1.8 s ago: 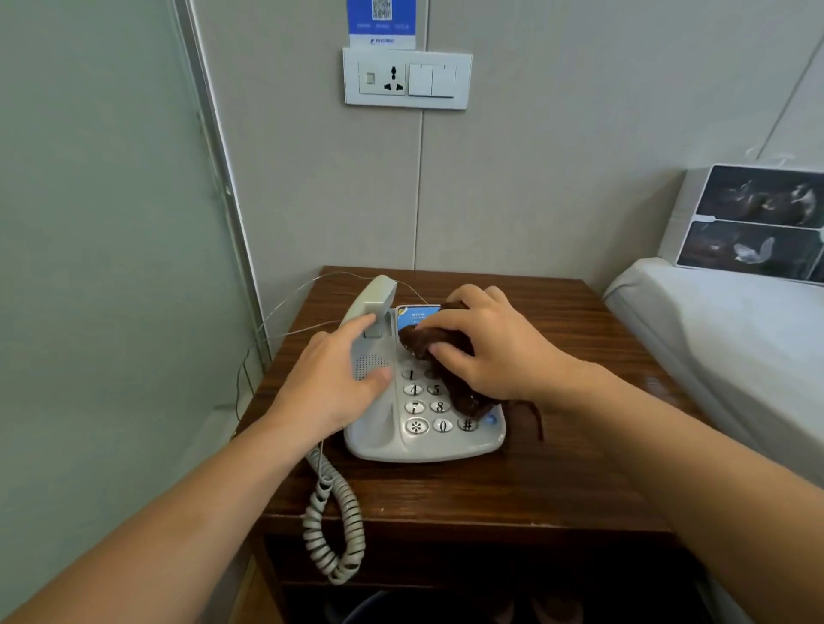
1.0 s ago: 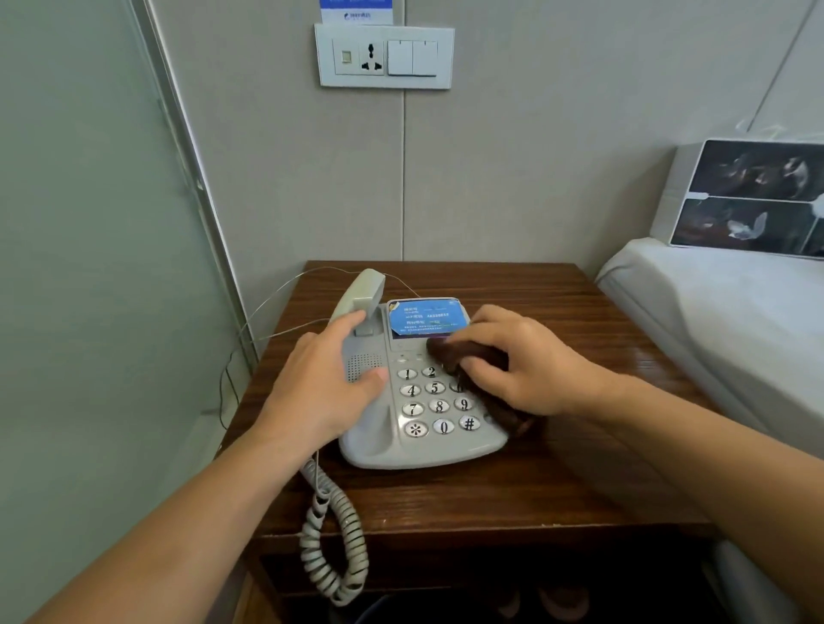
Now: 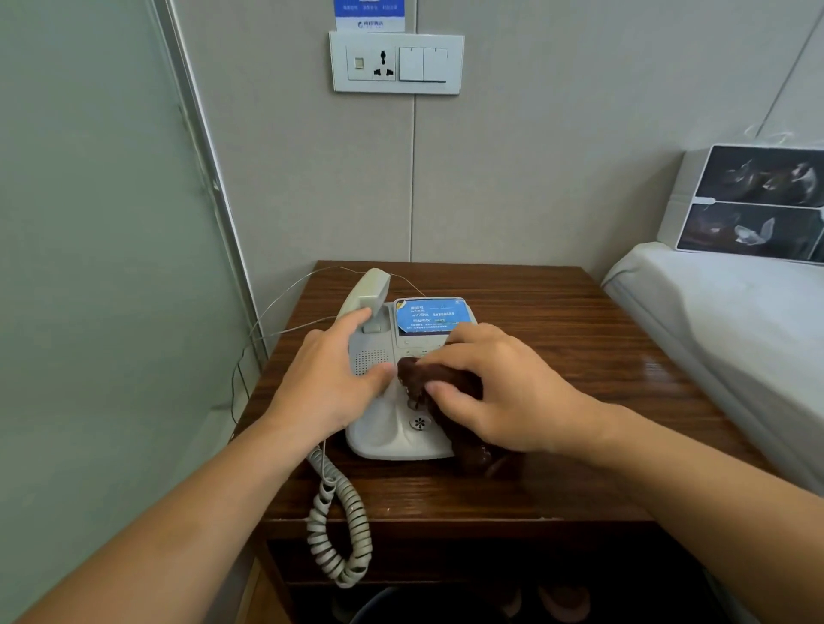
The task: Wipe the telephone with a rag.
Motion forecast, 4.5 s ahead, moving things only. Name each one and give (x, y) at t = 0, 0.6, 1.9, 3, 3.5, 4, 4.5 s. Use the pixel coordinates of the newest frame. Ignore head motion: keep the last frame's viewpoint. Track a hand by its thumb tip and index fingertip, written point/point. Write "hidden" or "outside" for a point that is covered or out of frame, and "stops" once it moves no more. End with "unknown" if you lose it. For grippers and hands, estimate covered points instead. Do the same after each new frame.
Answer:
grey telephone base: (399, 373) (399, 373) (476, 360) (435, 283) (376, 293) (363, 271) (361, 267)
grey telephone handset: (355, 311) (343, 313) (372, 331) (347, 308) (346, 303) (348, 299) hidden
dark brown rag: (444, 399) (442, 394) (564, 386) (489, 315) (433, 306) (445, 292) (463, 286)
left hand: (393, 361)/(366, 300) (392, 359)/(352, 300) (510, 429)/(444, 327) (412, 380)/(389, 293) (402, 393)/(383, 278) (391, 390)/(375, 271) (383, 390)/(375, 274)
right hand: (431, 389)/(416, 382) (424, 401)/(404, 381) (542, 351)/(528, 336) (476, 260)/(469, 247) (419, 301)/(392, 260) (419, 261)/(408, 247) (423, 239)/(417, 235)

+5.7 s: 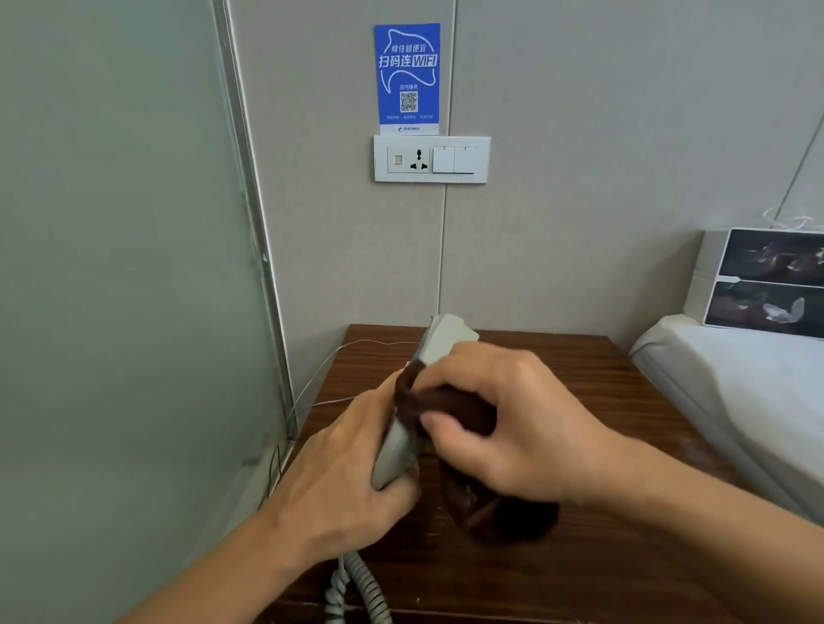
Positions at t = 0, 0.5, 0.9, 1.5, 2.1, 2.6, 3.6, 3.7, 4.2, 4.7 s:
grey telephone base: (406, 431) (403, 428) (422, 399) (442, 415) (458, 398) (439, 399) (413, 386) (412, 407) (431, 401) (440, 383)
dark brown rag: (476, 457) (484, 467) (490, 388) (508, 410) (543, 438) (524, 438) (437, 443) (455, 424) (433, 451) (407, 441)
left hand: (419, 474)/(423, 373) (419, 471)/(420, 364) (428, 463)/(415, 361) (431, 516)/(424, 391) (445, 459)/(441, 358) (429, 438)/(413, 357) (400, 465)/(371, 375) (403, 464)/(371, 371) (402, 481)/(372, 365) (397, 492)/(375, 365)
right hand: (427, 416)/(413, 400) (431, 411)/(420, 400) (463, 341)/(458, 325) (488, 353)/(479, 332) (526, 375)/(520, 341) (500, 380)/(495, 355) (428, 436)/(415, 403) (444, 407)/(436, 377) (434, 474)/(416, 449) (408, 468)/(380, 436)

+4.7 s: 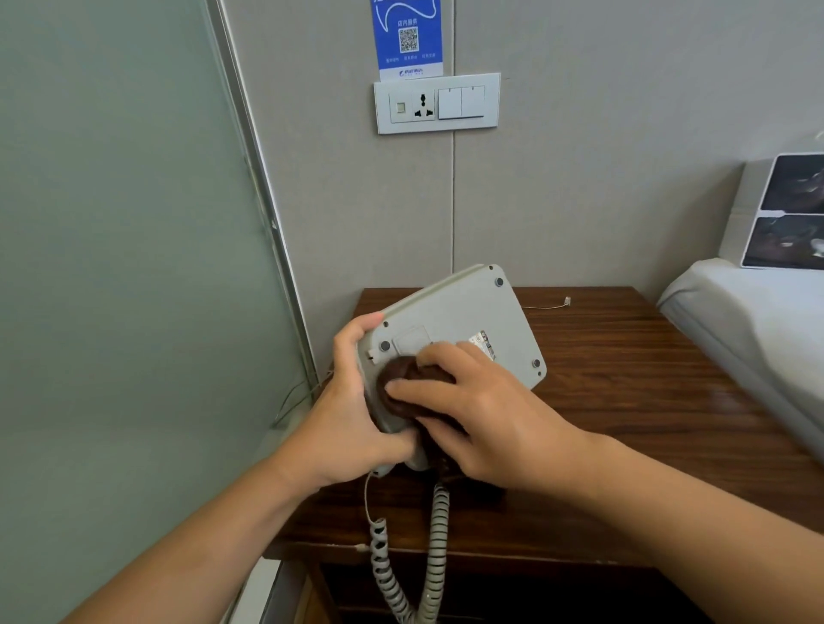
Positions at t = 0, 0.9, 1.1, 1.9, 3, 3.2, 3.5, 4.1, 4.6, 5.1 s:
grey telephone base: (451, 335) (450, 351) (458, 353) (456, 351) (475, 345) (498, 351) (525, 355) (523, 362) (538, 357) (555, 321)
dark brown rag: (418, 392) (492, 385) (509, 425) (515, 391) (592, 350) (614, 354) (677, 383) (700, 394) (716, 389) (695, 355)
left hand: (412, 443)/(383, 319) (433, 393)/(410, 313) (430, 394)/(408, 313) (432, 392)/(411, 313) (442, 393)/(430, 302) (454, 396)/(439, 278) (466, 392)/(473, 279) (576, 338)/(573, 260) (600, 326)/(641, 256) (545, 356)/(543, 254)
right hand: (421, 418)/(392, 389) (485, 381)/(473, 342) (500, 417)/(481, 396) (511, 388)/(502, 359) (580, 292)/(580, 281) (604, 293)/(605, 283) (644, 315)/(646, 304) (659, 325)/(661, 312) (681, 313)/(681, 301) (670, 278)/(673, 246)

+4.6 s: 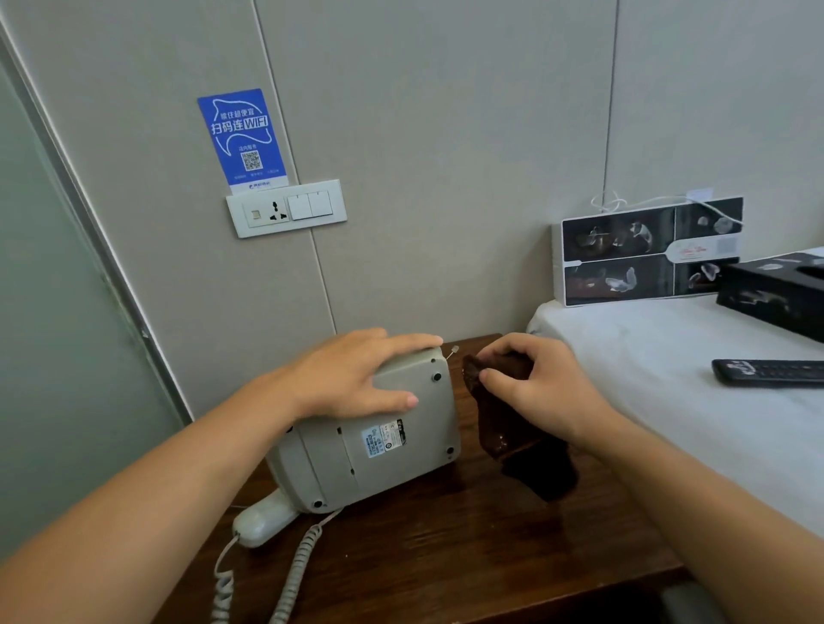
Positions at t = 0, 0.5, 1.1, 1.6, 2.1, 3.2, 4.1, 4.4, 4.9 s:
grey telephone base: (371, 435) (351, 410) (319, 451) (340, 429) (351, 431) (336, 430) (314, 430) (311, 451) (308, 462)
dark brown rag: (518, 431) (461, 417) (405, 493) (429, 445) (475, 436) (438, 466) (422, 462) (385, 496) (375, 490)
left hand: (419, 395)/(441, 330) (353, 440)/(325, 356) (366, 498)/(329, 398) (363, 484)/(319, 388) (360, 499)/(318, 401) (326, 466)/(308, 359) (335, 473)/(283, 410) (342, 484)/(298, 416) (346, 493)/(308, 418)
right hand: (483, 371)/(480, 360) (434, 356)/(428, 331) (347, 435)/(345, 407) (399, 391)/(397, 377) (437, 372)/(433, 367) (417, 390)/(403, 378) (397, 388)/(388, 367) (354, 412)/(344, 396) (341, 439)/(331, 417)

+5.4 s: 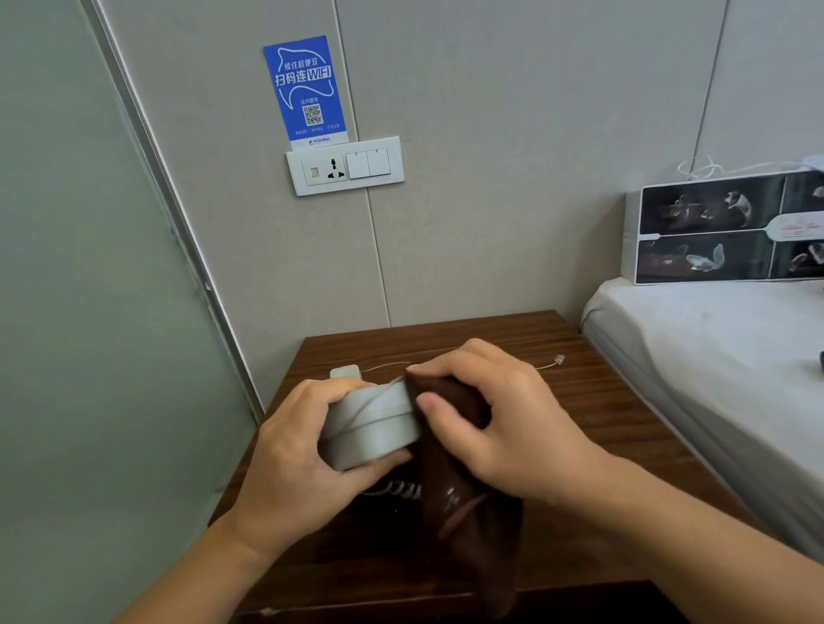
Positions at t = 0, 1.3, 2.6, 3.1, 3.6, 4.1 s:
grey telephone base: (371, 425) (381, 401) (399, 430) (371, 386) (386, 371) (416, 357)
dark brown rag: (463, 482) (490, 412) (551, 438) (556, 440) (562, 432) (581, 424)
left hand: (403, 459)/(366, 384) (393, 447)/(349, 379) (399, 455)/(385, 397) (433, 408)/(431, 358) (463, 355)/(461, 302) (422, 361)/(393, 356)
right hand: (424, 399)/(412, 373) (479, 354)/(473, 333) (507, 382)/(485, 362) (491, 383)/(490, 357) (506, 374)/(505, 350) (528, 358)/(528, 337)

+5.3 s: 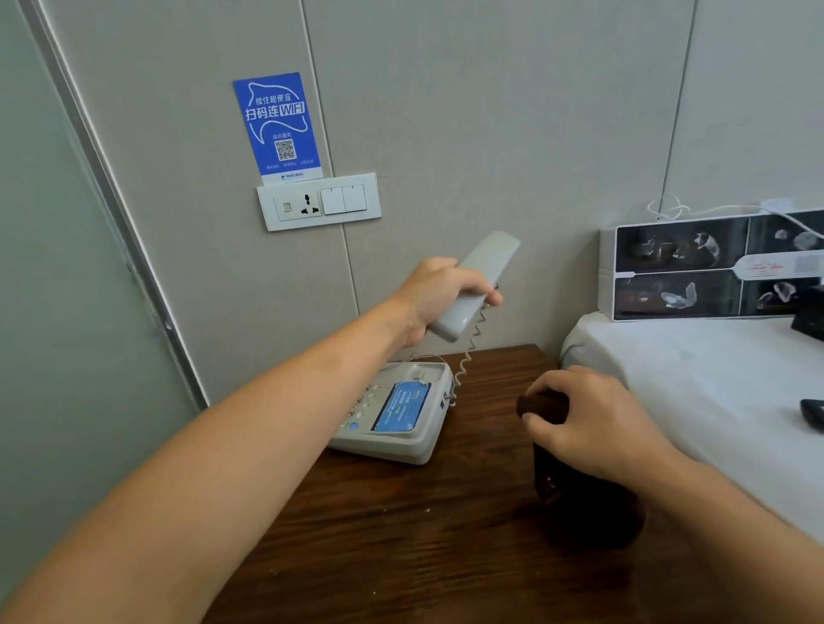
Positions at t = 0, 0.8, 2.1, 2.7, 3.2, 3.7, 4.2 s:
grey telephone base: (393, 412) (367, 414) (374, 392) (377, 412) stops
grey telephone handset: (474, 286) (372, 361) (339, 310) (358, 351) (352, 338) (367, 352) (359, 356)
dark brown rag: (579, 482) (484, 487) (507, 470) (510, 470) (513, 462) (513, 460) (514, 473)
left hand: (497, 297)/(485, 294) (376, 393)/(426, 360) (367, 339)/(348, 314) (393, 379)/(385, 367) (386, 358)/(368, 358) (401, 370)/(396, 366) (397, 375)/(411, 348)
right hand: (522, 416)/(525, 402) (394, 460)/(423, 372) (424, 454)/(423, 352) (435, 455)/(423, 367) (438, 449)/(424, 368) (440, 445)/(423, 370) (433, 448)/(424, 372)

